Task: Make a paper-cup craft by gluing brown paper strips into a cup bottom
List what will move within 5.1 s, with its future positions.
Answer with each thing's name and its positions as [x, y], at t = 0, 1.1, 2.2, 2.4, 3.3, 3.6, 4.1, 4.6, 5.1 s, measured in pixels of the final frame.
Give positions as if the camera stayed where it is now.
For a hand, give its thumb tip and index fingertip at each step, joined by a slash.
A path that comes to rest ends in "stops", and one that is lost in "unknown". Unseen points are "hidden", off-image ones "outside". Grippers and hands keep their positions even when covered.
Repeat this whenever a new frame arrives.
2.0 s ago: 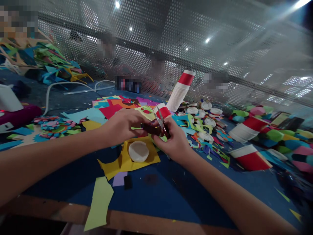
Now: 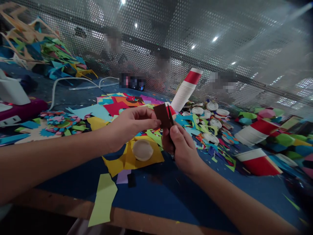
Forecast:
small dark thread snips: [171, 125] [171, 129] [179, 124] [181, 124] [167, 129] [166, 129] [169, 130] [172, 126] [172, 126]
small brown paper strip: [162, 116] [163, 117] [161, 118] [157, 115] [158, 110] [159, 109] [164, 117] [165, 120] [166, 121]
left hand: [162, 123]/[156, 123] [162, 125]/[155, 125] [161, 125]/[155, 124] [158, 123]/[151, 121] [158, 111]/[149, 108] [154, 112]/[150, 109] [158, 122]/[156, 114] [158, 123]/[158, 118] [158, 125]/[158, 119]
right hand: [171, 124]/[165, 136] [169, 127]/[167, 139] [181, 120]/[172, 134] [184, 119]/[172, 130] [166, 129]/[164, 136] [164, 131]/[167, 140] [166, 129]/[166, 138] [173, 124]/[168, 137] [172, 126]/[169, 137]

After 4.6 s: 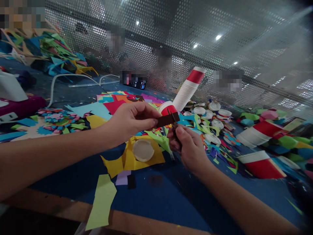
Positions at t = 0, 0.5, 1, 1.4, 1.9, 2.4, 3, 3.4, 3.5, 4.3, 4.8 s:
small dark thread snips: [175, 127] [175, 126] [175, 125] [181, 117] [167, 131] hidden hidden hidden hidden [161, 129] [168, 132]
white paper cup bottom: [143, 150] [143, 150] [143, 150] [143, 150] [143, 150] [143, 151] [141, 151] [140, 151] [140, 151] [141, 150] [146, 143]
small brown paper strip: [167, 119] [168, 121] [165, 121] [159, 130] [143, 149] [143, 147] [144, 147] [144, 148] [144, 148] [143, 147] [146, 138]
left hand: [160, 123]/[160, 118] [160, 125]/[159, 118] [159, 124]/[158, 117] [154, 129]/[160, 123] [142, 146]/[147, 144] [142, 145]/[144, 140] [146, 145]/[143, 140] [146, 146]/[144, 141] [146, 145]/[144, 141] [142, 151]/[146, 147] [149, 136]/[144, 134]
right hand: [175, 124]/[169, 137] [174, 126]/[170, 138] [175, 124]/[173, 139] [179, 117]/[180, 132] [167, 131]/[171, 136] [163, 160]/[150, 159] [161, 160]/[150, 158] [162, 159]/[149, 160] [162, 159]/[149, 160] [169, 139]/[160, 137] [166, 135]/[169, 137]

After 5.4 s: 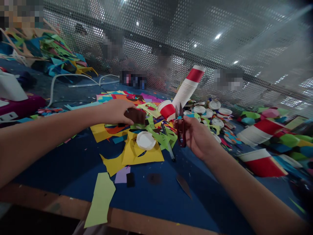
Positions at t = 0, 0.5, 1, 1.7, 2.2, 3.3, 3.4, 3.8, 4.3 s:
small dark thread snips: [181, 127] [172, 124] [170, 126] [175, 120] [174, 122] [172, 121] [172, 120] [184, 124] [173, 130]
small brown paper strip: [138, 132] [132, 129] hidden hidden hidden hidden hidden hidden hidden
large brown paper rectangle: [136, 116] [150, 98] [159, 106] [165, 107] [164, 108] [160, 122] [160, 122] [142, 127] [138, 126]
brown paper strip: hidden hidden hidden hidden hidden [182, 121] [182, 121] [181, 112] [163, 114]
left hand: [133, 122]/[135, 113] [151, 108]/[144, 94] [160, 118]/[153, 101] [165, 122]/[158, 103] [165, 121]/[160, 103] [166, 132]/[159, 116] [165, 132]/[159, 114] [150, 123]/[146, 100] [154, 114]/[152, 113]
right hand: [182, 116]/[177, 122] [171, 116]/[172, 132] [169, 118]/[168, 133] [175, 120]/[169, 133] [175, 122]/[169, 136] [173, 121]/[169, 132] [174, 120]/[171, 134] [188, 114]/[173, 126] [179, 119]/[165, 136]

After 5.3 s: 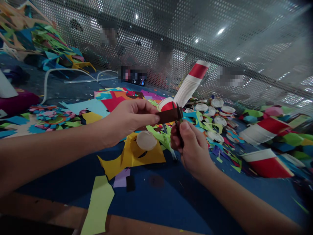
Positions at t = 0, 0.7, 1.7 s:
brown paper strip: [167, 116] [163, 118] [147, 140]
left hand: [161, 119]/[154, 117] [157, 119]/[161, 110] [144, 138]/[136, 136]
right hand: [183, 118]/[174, 133] [186, 114]/[177, 129] [171, 148]/[155, 148]

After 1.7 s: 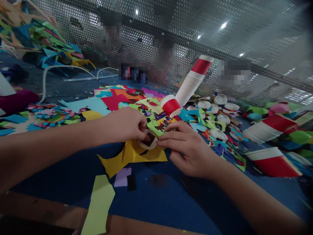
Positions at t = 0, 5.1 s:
right hand: [173, 147]/[157, 147] [167, 149]/[156, 148]

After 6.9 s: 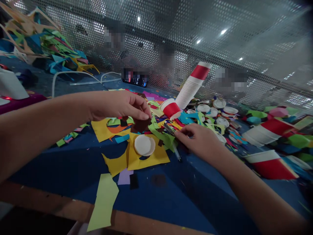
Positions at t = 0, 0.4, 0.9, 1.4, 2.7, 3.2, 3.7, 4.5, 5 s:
small dark thread snips: [172, 131] [174, 133] [174, 133] [174, 132] [183, 126] [177, 124] [178, 124] [176, 126] [183, 123]
large brown paper rectangle: [142, 125] [142, 128] [144, 111] [154, 120] [160, 109] [163, 116] [165, 116] [167, 125] [161, 106]
left hand: [148, 119]/[146, 120] [140, 127]/[135, 122] [142, 110]/[147, 105] [148, 119]/[148, 118] [153, 110]/[155, 107] [158, 117]/[157, 110] [158, 118]/[156, 110] [161, 125]/[162, 110] [156, 110]/[156, 108]
right hand: [174, 133]/[179, 139] [179, 139]/[180, 142] [178, 139]/[179, 138] [174, 138]/[176, 137] [182, 126]/[184, 143] [178, 121]/[174, 140] [178, 122]/[176, 140] [174, 123]/[176, 141] [187, 116]/[177, 134]

